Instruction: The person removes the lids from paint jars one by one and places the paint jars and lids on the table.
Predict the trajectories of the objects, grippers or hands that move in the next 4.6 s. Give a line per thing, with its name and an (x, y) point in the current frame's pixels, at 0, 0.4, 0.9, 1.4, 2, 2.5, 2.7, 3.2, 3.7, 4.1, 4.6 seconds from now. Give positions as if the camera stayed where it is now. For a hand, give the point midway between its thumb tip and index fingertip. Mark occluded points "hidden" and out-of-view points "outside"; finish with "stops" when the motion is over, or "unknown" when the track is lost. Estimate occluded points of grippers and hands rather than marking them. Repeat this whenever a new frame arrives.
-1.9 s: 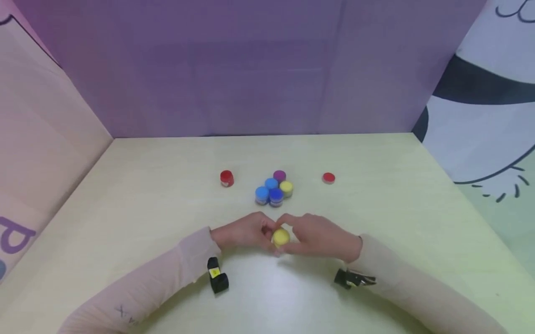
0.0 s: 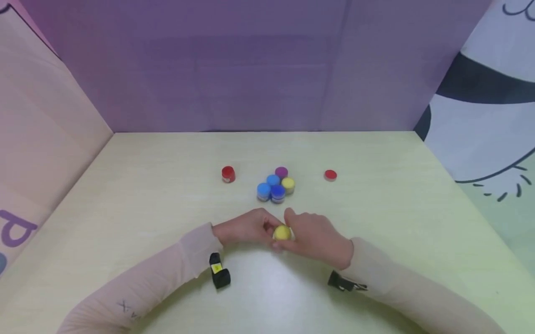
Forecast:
yellow paint jar: (282, 237) (282, 236) (281, 237) (281, 234) (273, 228) (255, 214) (247, 209) (224, 191) (220, 186) stops
yellow jar lid: (283, 233) (283, 231) (284, 230) (292, 226) (303, 217) (318, 207) (323, 200) (332, 191) (336, 188) stops
left hand: (287, 243) (287, 243) (287, 242) (288, 239) (279, 233) (259, 219) (251, 212) (230, 197) (225, 190) stops
right hand: (282, 239) (283, 236) (284, 233) (293, 229) (303, 220) (318, 209) (324, 203) (332, 193) (336, 189) stops

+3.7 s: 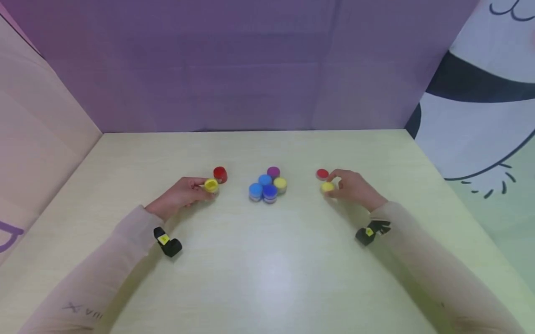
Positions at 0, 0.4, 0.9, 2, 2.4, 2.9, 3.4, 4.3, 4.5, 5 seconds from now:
yellow paint jar with lid: (280, 186) (280, 186) (280, 186) (280, 186) (280, 186) (280, 185) (282, 187) (285, 212) (283, 220) (281, 231)
left hand: (217, 191) (218, 191) (219, 191) (218, 191) (210, 191) (208, 202) (221, 209) (258, 216) (264, 219) (277, 229)
right hand: (328, 188) (328, 187) (328, 186) (287, 187) (283, 187) (281, 186) (283, 187) (285, 211) (283, 220) (281, 233)

